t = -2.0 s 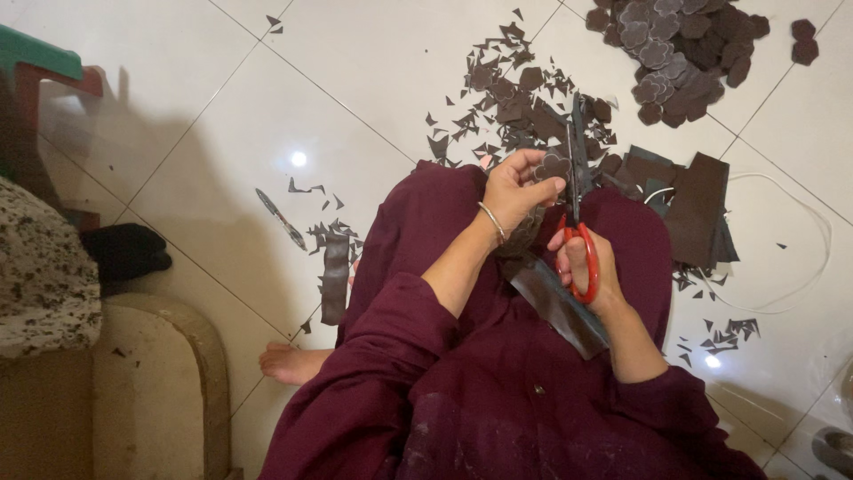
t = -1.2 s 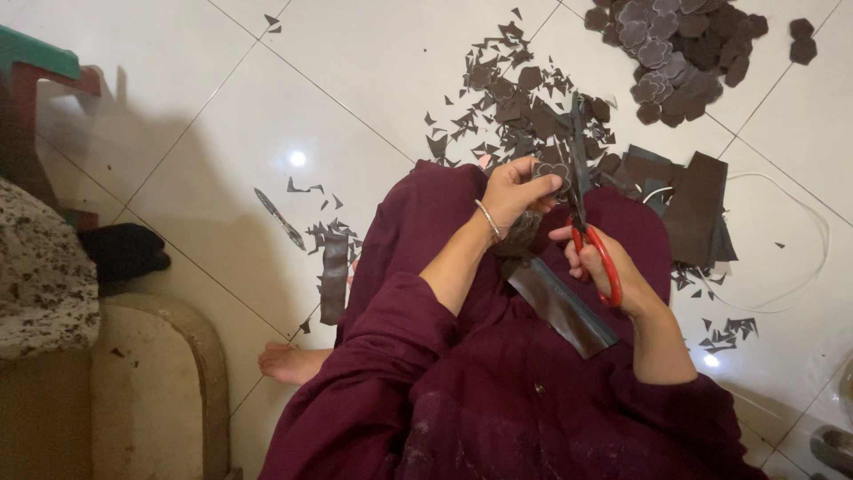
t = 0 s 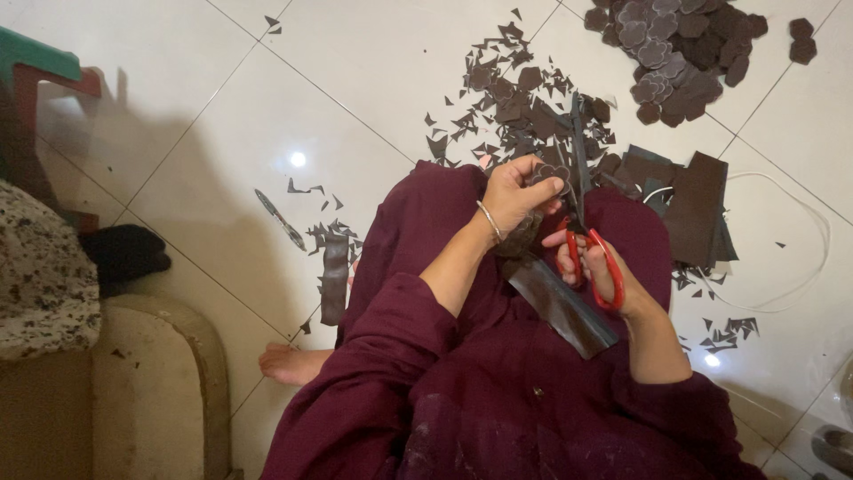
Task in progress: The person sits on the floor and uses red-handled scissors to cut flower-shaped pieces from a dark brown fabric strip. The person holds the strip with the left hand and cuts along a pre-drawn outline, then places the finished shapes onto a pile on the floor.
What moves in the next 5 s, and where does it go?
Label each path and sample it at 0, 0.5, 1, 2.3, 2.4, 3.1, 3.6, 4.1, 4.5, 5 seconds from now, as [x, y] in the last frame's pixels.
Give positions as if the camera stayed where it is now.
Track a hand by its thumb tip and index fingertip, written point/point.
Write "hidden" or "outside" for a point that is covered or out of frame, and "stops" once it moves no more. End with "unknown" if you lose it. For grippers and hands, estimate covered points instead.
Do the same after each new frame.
red-handled scissors: [581, 225] [578, 226] [582, 227] [649, 202] [646, 209] [602, 247] [602, 245] [603, 251] [604, 250] [613, 246]
dark brown fabric flower piece: [552, 177] [554, 177] [550, 177] [576, 197] [575, 197] [591, 198] [585, 198] [577, 196] [582, 197] [577, 201]
left hand: [557, 181]/[554, 179] [558, 181]/[556, 180] [557, 181]/[555, 180] [579, 203]/[576, 190] [577, 200]/[572, 184] [583, 203]/[565, 191] [586, 206]/[565, 196] [578, 205]/[557, 191] [585, 207]/[563, 193] [579, 207]/[569, 191]
right hand: [602, 248]/[548, 245] [597, 255]/[549, 250] [607, 256]/[560, 256] [613, 228]/[610, 212] [616, 244]/[603, 215] [605, 298]/[566, 256] [616, 299]/[565, 260] [624, 295]/[566, 274] [628, 300]/[565, 274] [626, 294]/[582, 273]

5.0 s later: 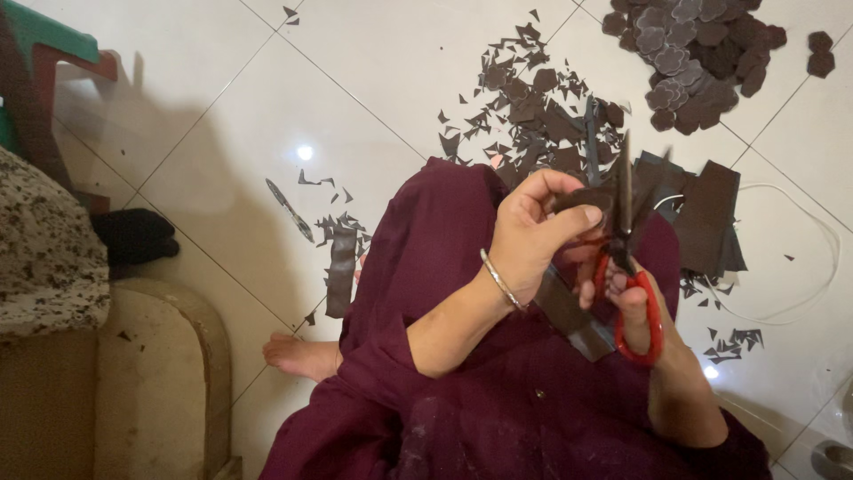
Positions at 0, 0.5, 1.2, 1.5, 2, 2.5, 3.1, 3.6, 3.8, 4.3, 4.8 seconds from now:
red-handled scissors: [621, 251] [615, 256] [618, 258] [621, 259] [619, 257] [615, 257] [653, 214] [639, 205] [620, 198] [682, 121] [558, 162]
dark brown fabric flower piece: [588, 204] [592, 207] [591, 207] [591, 206] [588, 203] [586, 204] [584, 216] [579, 239] [578, 235] hidden hidden
left hand: [590, 210]/[581, 194] [601, 216]/[595, 196] [602, 218]/[596, 194] [601, 217]/[597, 188] [596, 215]/[588, 182] [595, 211]/[586, 182] [577, 222]/[589, 187] [571, 237]/[577, 200] [553, 220]/[551, 196] [545, 220]/[548, 205] [542, 222]/[546, 208]
right hand: [633, 299]/[588, 276] [629, 314]/[582, 269] [639, 310]/[577, 276] [644, 309]/[590, 284] [645, 306]/[584, 286] [648, 300]/[588, 292] [624, 237]/[614, 228] [594, 238]/[604, 222] [593, 227]/[599, 219] [646, 132]/[667, 123] [564, 186]/[573, 171]

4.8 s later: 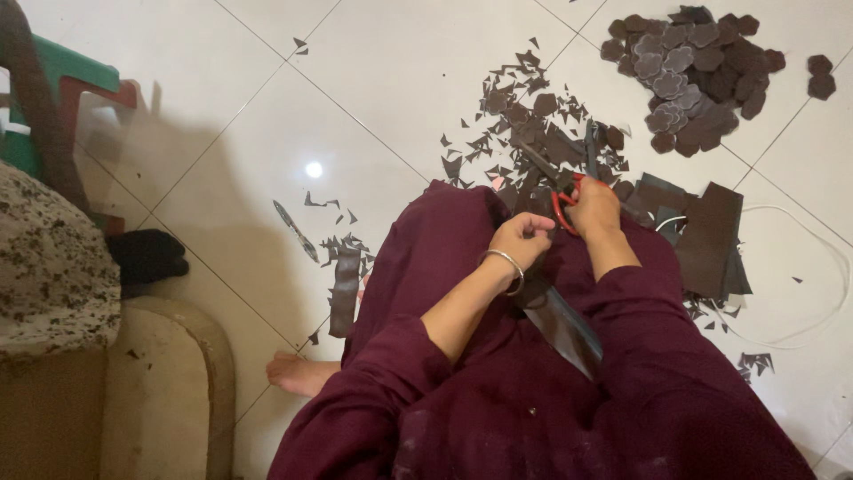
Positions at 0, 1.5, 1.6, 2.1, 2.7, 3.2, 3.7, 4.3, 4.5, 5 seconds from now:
red-handled scissors: [561, 181] [561, 217] [559, 218] [559, 220] [564, 223] [565, 226] [564, 226] [574, 217] stops
left hand: [546, 242]/[549, 227] [548, 174]/[534, 165] [552, 176]/[539, 166] [553, 181]/[540, 174] [556, 184]/[542, 181] [556, 185]/[543, 180] [549, 179]/[540, 170] [551, 184]/[545, 174] [555, 186]/[550, 178] [557, 186]/[552, 178]
right hand: [568, 205]/[577, 191] [562, 228]/[536, 230] [563, 234]/[536, 232] [572, 242]/[532, 232] [575, 244]/[537, 240] [577, 247]/[542, 245] [572, 247]/[546, 253] [576, 238]/[545, 226] [579, 245]/[545, 231] [586, 245]/[551, 243]

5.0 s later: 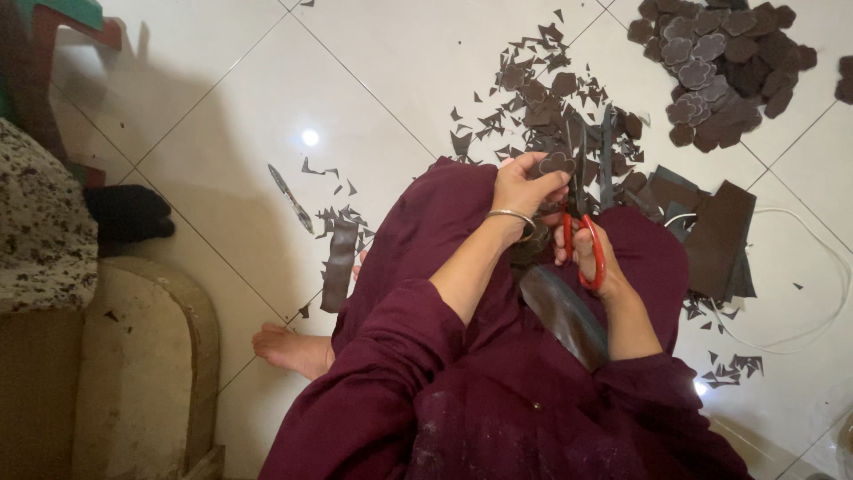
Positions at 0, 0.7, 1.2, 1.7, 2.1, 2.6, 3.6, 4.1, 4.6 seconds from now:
dark brown fabric flower piece: [554, 165] [544, 161] [542, 160] [540, 159] [540, 158] [551, 164] [551, 164] [547, 163] [540, 149]
left hand: [565, 172]/[561, 164] [553, 169]/[549, 156] [551, 168]/[547, 156] [550, 166]/[546, 158] [553, 161]/[548, 158] [562, 170]/[556, 166] [560, 170]/[556, 167] [553, 167]/[550, 164] [544, 159]/[539, 154]

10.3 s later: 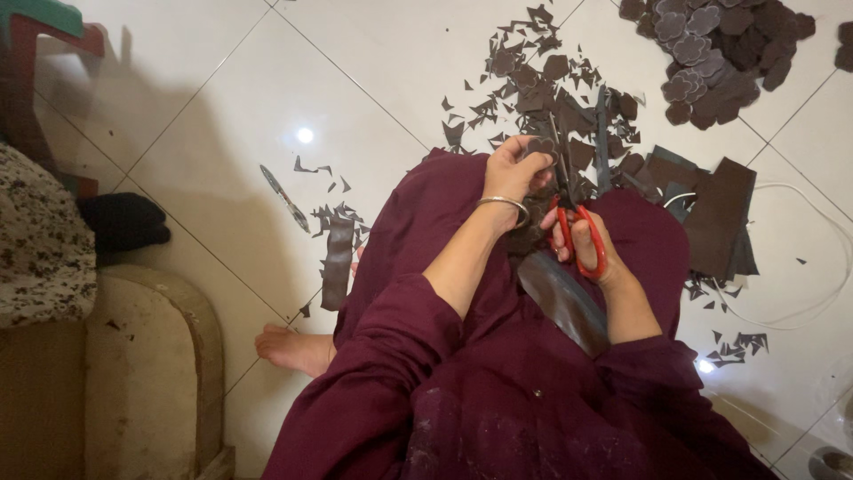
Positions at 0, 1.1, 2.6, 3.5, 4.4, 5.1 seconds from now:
red-handled scissors: [566, 199] [565, 197] [565, 198] [626, 161] [634, 152] [639, 147]
left hand: [547, 156]/[544, 144] [554, 156]/[546, 143] [552, 158]/[543, 149] [560, 178]/[561, 161] [544, 197]/[546, 175] [545, 161]/[547, 131]
right hand: [589, 225]/[548, 226] [586, 225]/[539, 218] [578, 213]/[544, 224] [602, 158]/[605, 162] stops

